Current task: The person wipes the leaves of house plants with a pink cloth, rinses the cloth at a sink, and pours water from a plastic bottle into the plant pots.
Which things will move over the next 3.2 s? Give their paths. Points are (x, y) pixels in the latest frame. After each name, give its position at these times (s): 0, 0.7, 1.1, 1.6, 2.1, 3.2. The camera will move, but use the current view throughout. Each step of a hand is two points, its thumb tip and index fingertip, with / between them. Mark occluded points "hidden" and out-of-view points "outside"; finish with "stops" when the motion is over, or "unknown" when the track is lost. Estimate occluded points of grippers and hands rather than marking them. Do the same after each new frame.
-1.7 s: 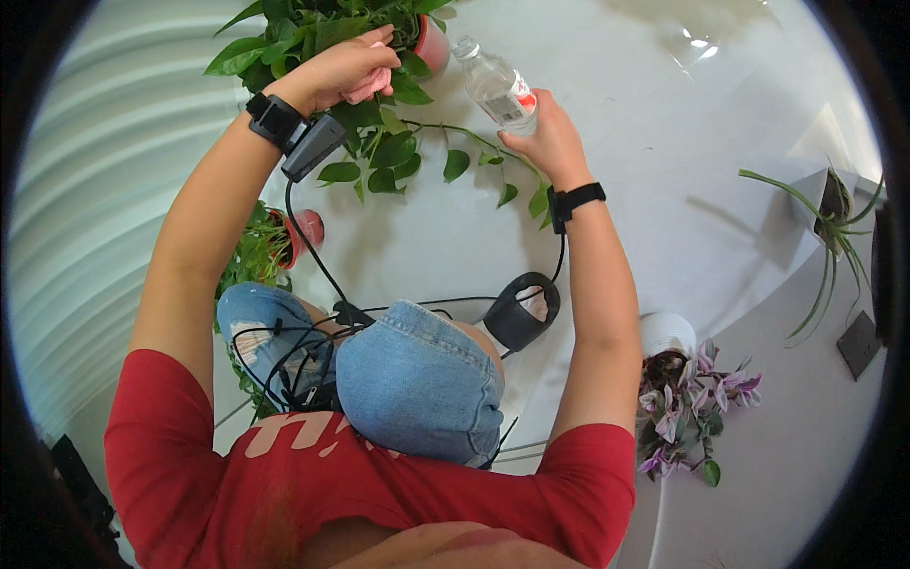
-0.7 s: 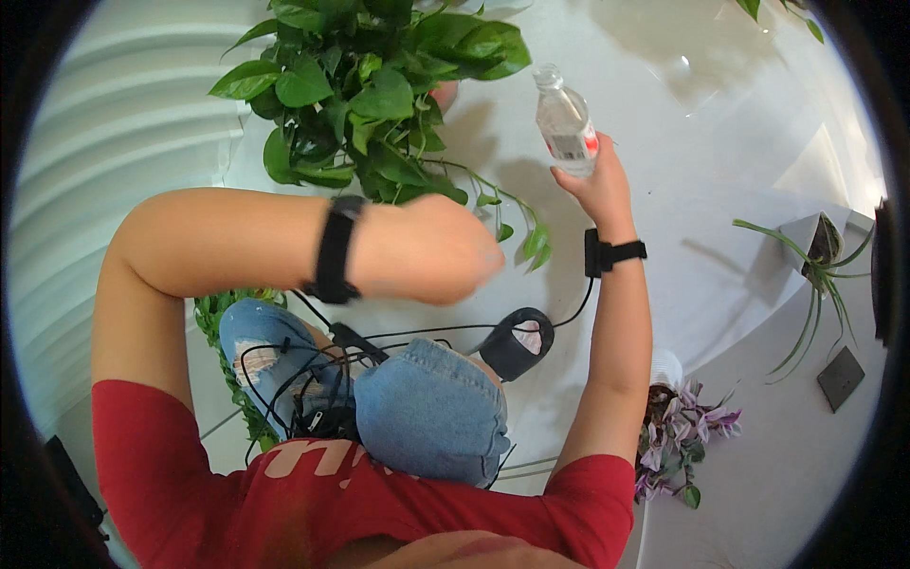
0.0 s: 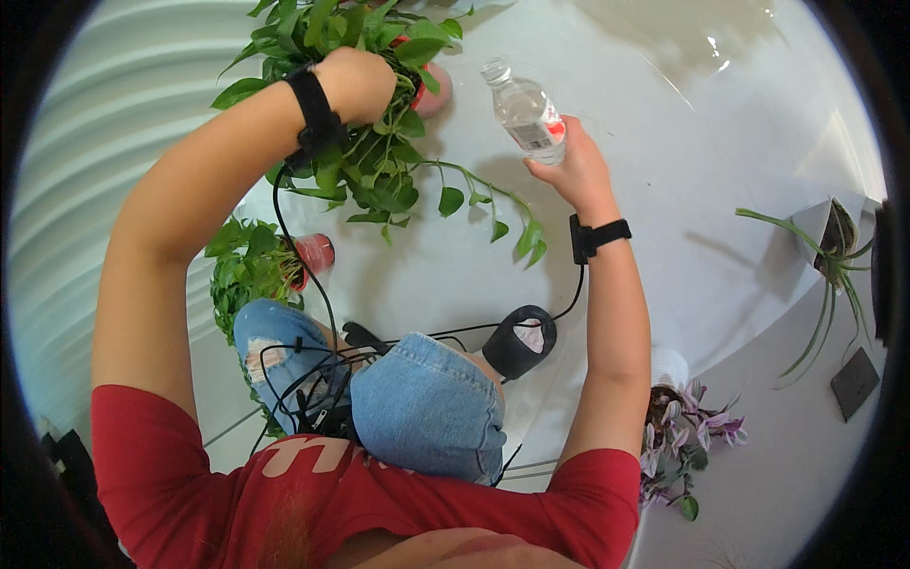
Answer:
clear plastic water bottle: (526, 114) (462, 145) (501, 125) (493, 129) (494, 120) (491, 113)
large bushy pothos in a red pot: (363, 85) (361, 84) (364, 100) (366, 97) (381, 115) (415, 115)
left hand: (363, 95)/(368, 89) (359, 157)/(386, 124) (355, 173)/(387, 131) (410, 118)/(406, 120) (391, 134)/(390, 121) (389, 138)/(400, 123)
right hand: (532, 161)/(555, 126) (478, 189)/(493, 150) (513, 174)/(531, 134) (510, 173)/(526, 133) (522, 158)/(533, 123) (526, 145)/(530, 109)

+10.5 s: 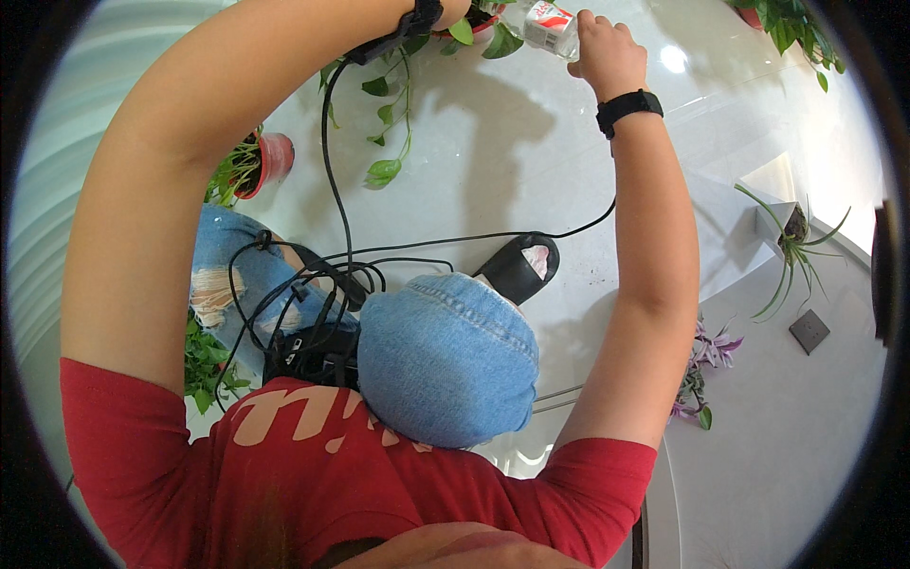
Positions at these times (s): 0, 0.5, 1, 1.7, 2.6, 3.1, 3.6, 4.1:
clear plastic water bottle: (545, 26) (546, 26) (541, 31) (608, 77) (581, 87) (559, 39) (550, 25) (542, 18)
large bushy pothos in a red pot: hidden hidden (479, 9) outside stops
right hand: (581, 63)/(588, 31) (581, 61)/(585, 29) (569, 76)/(585, 45) (581, 118)/(623, 104) (571, 130)/(606, 107) (584, 84)/(602, 56) (590, 49)/(594, 30) (590, 16)/(587, 17)

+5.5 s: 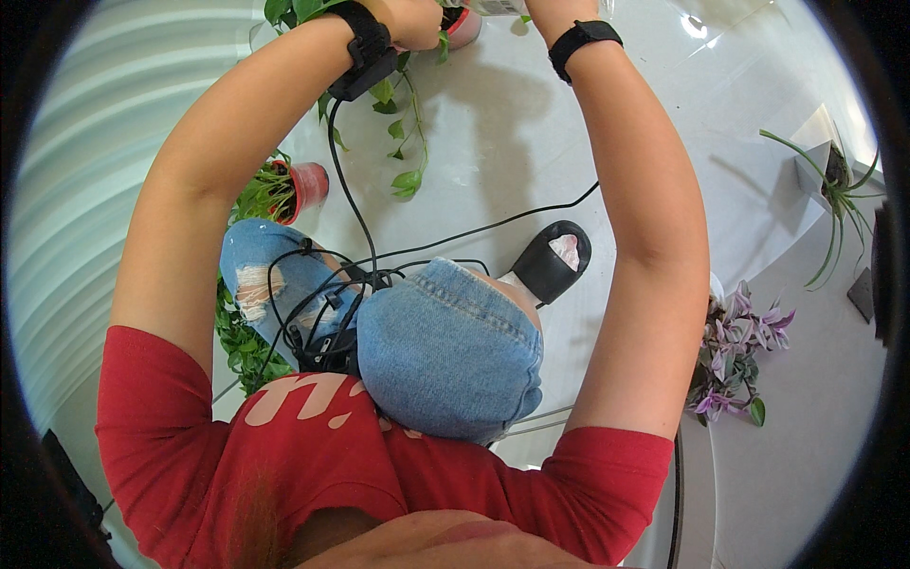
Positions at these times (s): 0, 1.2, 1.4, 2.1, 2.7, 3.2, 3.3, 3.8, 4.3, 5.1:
clear plastic water bottle: (499, 6) (495, 3) (496, 7) (590, 83) (534, 113) (369, 165) (355, 166) (308, 169) (298, 170) (312, 171)
pink cloth: hidden hidden hidden (340, 229) (206, 256) (292, 226) hidden hidden hidden hidden
left hand: (423, 31)/(410, 30) (427, 30)/(412, 30) (429, 30)/(417, 28) (348, 218)/(357, 188) (209, 239)/(218, 239) (288, 228)/(293, 209) (301, 215)/(305, 187) (302, 235)/(307, 216) (307, 242)/(315, 214) (294, 248)/(298, 240)
right hand: outside outside (528, 23)/outside (559, 115)/(588, 72) (522, 135)/(529, 99) (390, 184)/(368, 143) (375, 183)/(359, 144) (320, 180)/(308, 144) (303, 185)/(292, 149) (321, 193)/(309, 151)

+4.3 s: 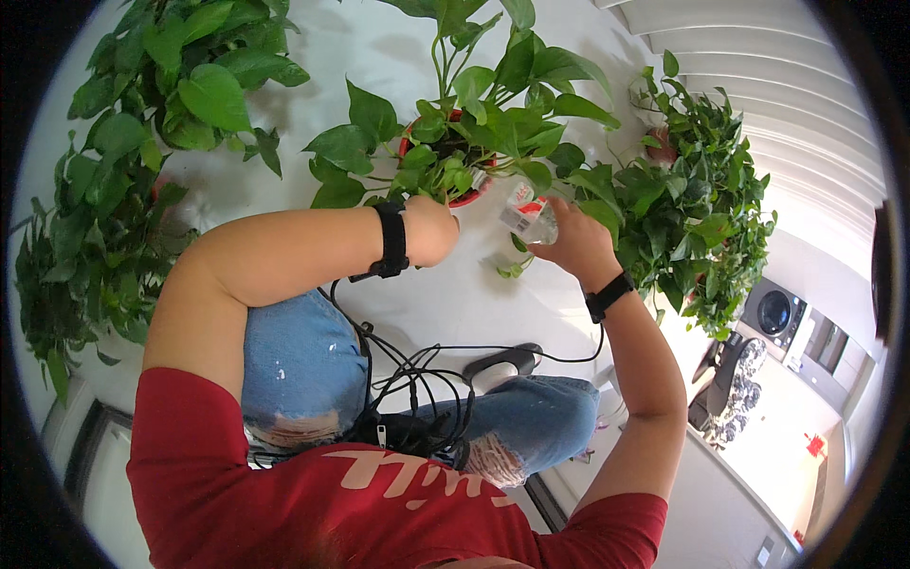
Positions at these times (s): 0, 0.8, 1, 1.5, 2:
clear plastic water bottle: (525, 211) (529, 227) (524, 267) (582, 315) (569, 310)
pink cloth: hidden hidden (481, 301) (573, 279) (554, 274)
left hand: (418, 247)/(442, 222) (462, 278)/(465, 269) (483, 309)/(476, 303) (576, 286)/(583, 271) (560, 274)/(554, 273)
right hand: (536, 247)/(552, 201) (530, 264)/(554, 224) (521, 296)/(543, 259) (560, 306)/(582, 303) (540, 311)/(560, 309)

